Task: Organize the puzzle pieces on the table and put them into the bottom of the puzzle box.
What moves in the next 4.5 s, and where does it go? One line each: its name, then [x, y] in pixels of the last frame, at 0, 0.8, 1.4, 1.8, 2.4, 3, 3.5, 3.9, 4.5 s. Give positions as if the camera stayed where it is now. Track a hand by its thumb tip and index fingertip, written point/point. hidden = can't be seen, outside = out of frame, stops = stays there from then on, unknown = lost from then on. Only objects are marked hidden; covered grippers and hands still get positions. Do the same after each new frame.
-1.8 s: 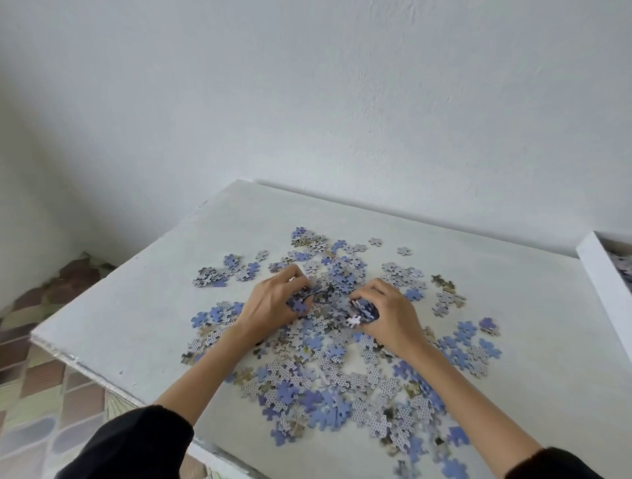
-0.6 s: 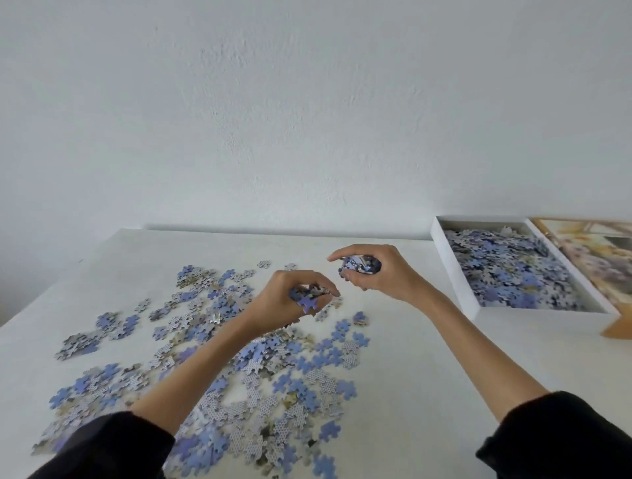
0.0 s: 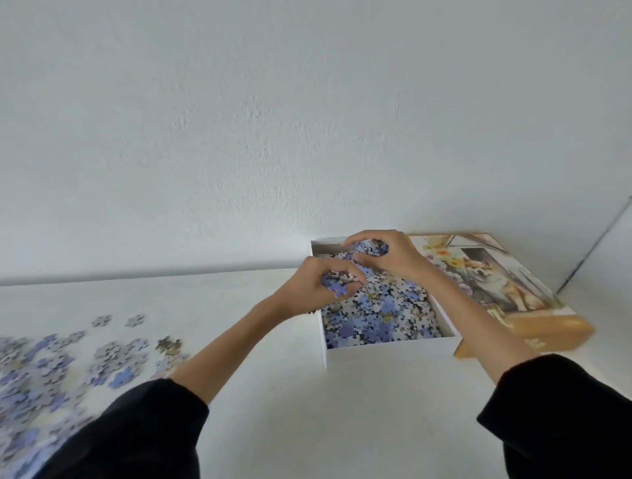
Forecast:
pile of loose puzzle pieces: [44, 390] [44, 390] [44, 390] [44, 390] [44, 390] [44, 390] [44, 390] [86, 460] outside
left hand: [359, 285]/[366, 284] [373, 285]/[385, 289] [375, 312]/[376, 283] [352, 290]/[362, 270] [245, 312]/[260, 307] outside/[21, 368] outside outside outside/[8, 367]
right hand: [350, 257]/[342, 245] [372, 263]/[367, 259] [370, 267]/[363, 256] [379, 261]/[369, 254] [273, 270]/[258, 258] [103, 366]/[93, 348] [109, 355]/[116, 331] [100, 335]/[121, 309] [33, 380]/[28, 371]

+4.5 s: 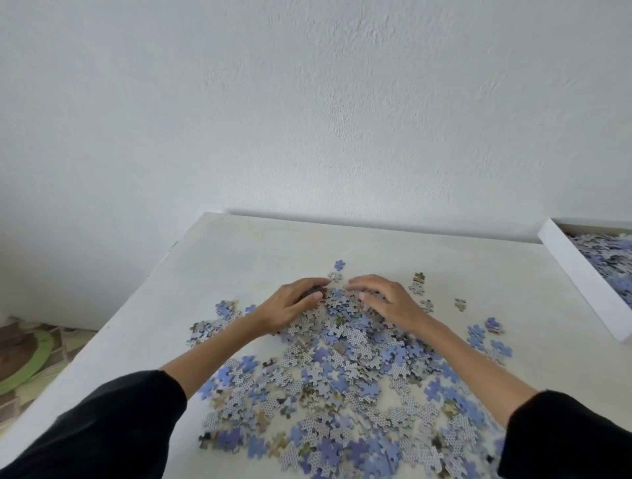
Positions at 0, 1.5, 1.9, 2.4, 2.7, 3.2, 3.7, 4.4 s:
pile of loose puzzle pieces: [351, 380] [345, 375] [347, 375] [350, 377] [348, 378] [344, 390] [352, 374] [344, 366]
left hand: [323, 292]/[331, 280] [278, 304]/[290, 287] [292, 304]/[302, 287] [264, 294]/[277, 279] [267, 307]/[276, 282] [306, 360]/[314, 311] [314, 462]/[330, 361] [267, 431]/[296, 353]
right hand: [356, 294]/[344, 286] [397, 296]/[391, 279] [432, 308]/[435, 290] [463, 307]/[461, 293] [423, 311]/[423, 289] [377, 357]/[377, 303] outside/[334, 389] [376, 437]/[377, 355]

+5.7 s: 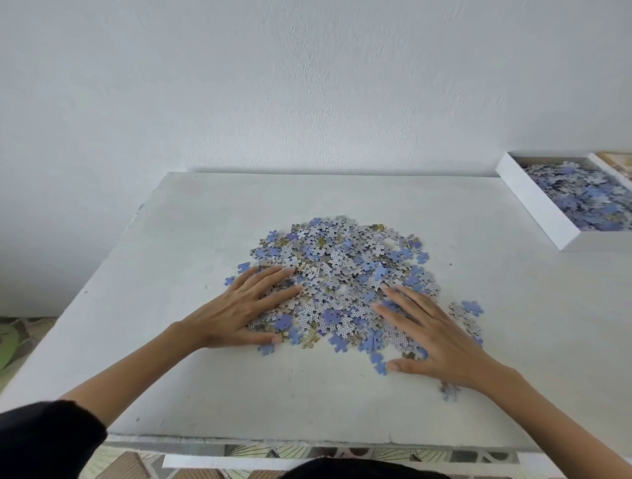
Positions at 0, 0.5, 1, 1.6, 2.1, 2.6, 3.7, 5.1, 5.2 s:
pile of loose puzzle pieces: [344, 281] [340, 282] [340, 281] [345, 283] [340, 284] [341, 286] [345, 301] stops
handful of puzzle pieces: hidden hidden hidden hidden hidden hidden [303, 256] [432, 204] [463, 198]
handful of puzzle pieces: hidden hidden hidden hidden hidden hidden [363, 238] [504, 173] [535, 164]
left hand: [286, 333]/[302, 282] [289, 297]/[295, 263] [283, 277]/[280, 246] [297, 282]/[295, 242] [308, 249]/[294, 220] [320, 293]/[318, 230] [325, 261]/[328, 251] [458, 213]/[456, 210] [490, 207]/[487, 205]
right hand: [384, 362]/[373, 299] [390, 335]/[377, 286] [420, 402]/[406, 316] [402, 324]/[400, 261] [363, 224]/[360, 204] [349, 290]/[335, 230] [348, 249]/[340, 227] [482, 180]/[479, 167] [513, 171]/[510, 158]

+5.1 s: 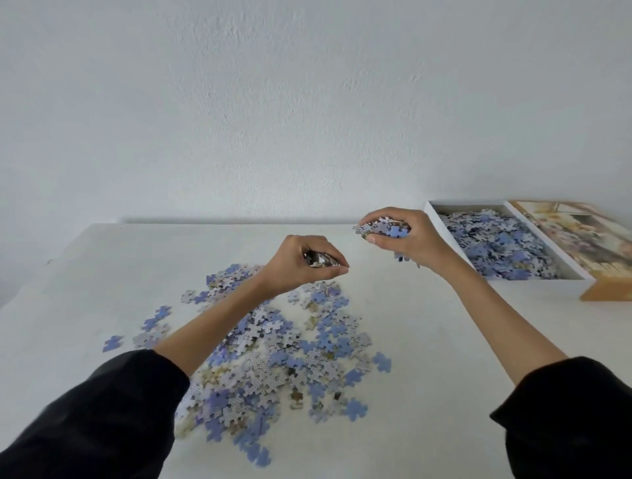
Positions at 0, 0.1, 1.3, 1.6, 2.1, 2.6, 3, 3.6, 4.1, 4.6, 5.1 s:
pile of loose puzzle pieces: [267, 360] [267, 360] [267, 360] [267, 360] [267, 360] [258, 355] [261, 355] [269, 361] [277, 364] stops
handful of puzzle pieces: [320, 260] [352, 253] hidden hidden hidden hidden hidden hidden hidden hidden hidden
handful of puzzle pieces: [385, 229] [416, 220] hidden hidden hidden hidden hidden hidden hidden hidden hidden
handful of puzzle pieces: hidden hidden hidden hidden hidden hidden hidden hidden [208, 342] [212, 320] [254, 279]
handful of puzzle pieces: hidden hidden hidden hidden hidden hidden hidden hidden [255, 324] [258, 299] [317, 262]
left hand: [345, 268]/[345, 265] [377, 262]/[376, 259] [531, 243]/[522, 247] [502, 242]/[501, 245] [291, 270]/[292, 274] [198, 359]/[200, 280] [189, 388]/[195, 296] [225, 389]/[212, 293] [227, 354]/[219, 325] [231, 328]/[236, 300] [278, 289]/[284, 252]
right hand: [367, 235]/[362, 223] [398, 226]/[392, 214] [498, 207]/[491, 208] [463, 196]/[459, 196] [315, 248]/[309, 239] [229, 280]/[232, 263] [213, 299]/[215, 295] [249, 376]/[236, 295] [236, 342]/[237, 305] [244, 306]/[230, 287] [302, 267]/[293, 252]

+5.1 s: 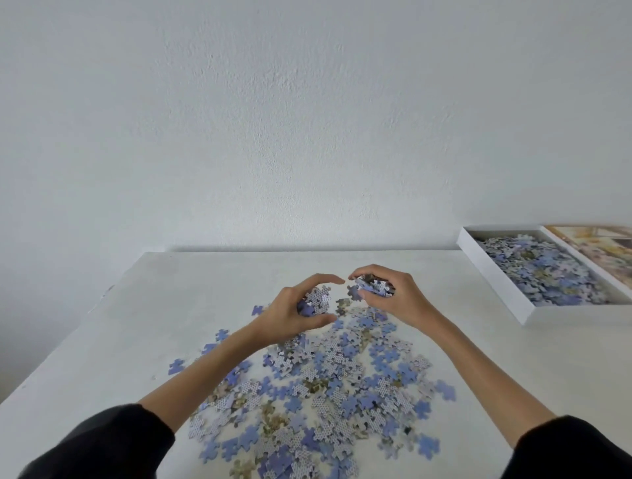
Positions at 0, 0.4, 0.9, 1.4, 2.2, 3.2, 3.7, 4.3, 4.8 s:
pile of loose puzzle pieces: [321, 390] [321, 390] [321, 390] [321, 390] [321, 390] [321, 390] [317, 369] [308, 362] [309, 356]
handful of puzzle pieces: [314, 302] [411, 269] [548, 252] hidden hidden hidden hidden hidden hidden
handful of puzzle pieces: [372, 286] [468, 258] [575, 223] hidden hidden hidden hidden hidden hidden
left hand: [339, 312]/[340, 276] [437, 281]/[439, 256] [571, 264]/[572, 244] [591, 280]/[575, 267] [550, 266]/[563, 272] [374, 339]/[378, 334] outside/[333, 392] outside/[280, 366] [296, 429]/[289, 336]
right hand: [358, 291]/[349, 277] [452, 261]/[445, 248] [555, 228]/[548, 214] [545, 234]/[536, 230] [545, 239]/[537, 235] [408, 333]/[402, 316] outside/[376, 384] outside/[330, 375] [294, 424]/[297, 348]

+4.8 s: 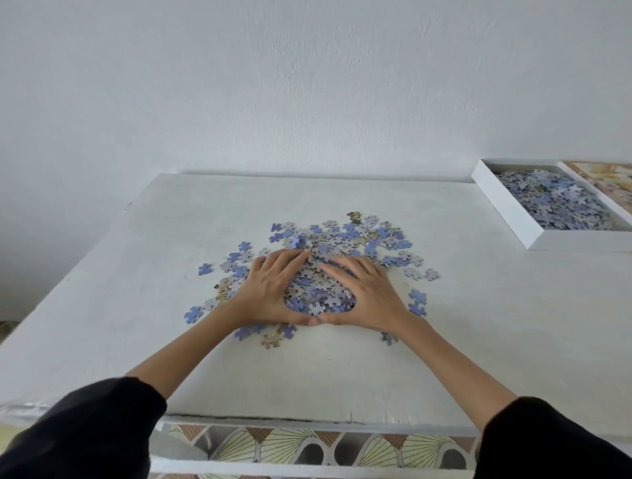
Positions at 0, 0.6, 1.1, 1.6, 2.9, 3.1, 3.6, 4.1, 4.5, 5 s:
pile of loose puzzle pieces: [321, 277] [307, 267] [307, 267] [307, 267] [307, 267] [307, 267] [307, 267] [307, 267] [307, 267] [305, 282]
handful of puzzle pieces: hidden [289, 284] [297, 264] [368, 220] hidden hidden hidden hidden hidden hidden
handful of puzzle pieces: hidden [349, 271] [368, 251] [444, 216] hidden hidden hidden hidden hidden hidden
left hand: [319, 319]/[310, 248] [309, 288]/[305, 283] [317, 266]/[323, 266] [388, 223]/[394, 222] [595, 217]/[583, 216] [573, 208]/[566, 206] [572, 209]/[567, 210] [536, 206]/[538, 205] [403, 228]/[399, 230] [308, 267]/[274, 222]
right hand: [318, 314]/[318, 258] [334, 274]/[334, 259] [347, 255]/[338, 244] [419, 221]/[413, 213] [563, 176]/[555, 179] [547, 175]/[532, 178] [546, 178]/[534, 177] [516, 165]/[506, 158] [414, 207]/[405, 195] [335, 233]/[325, 216]

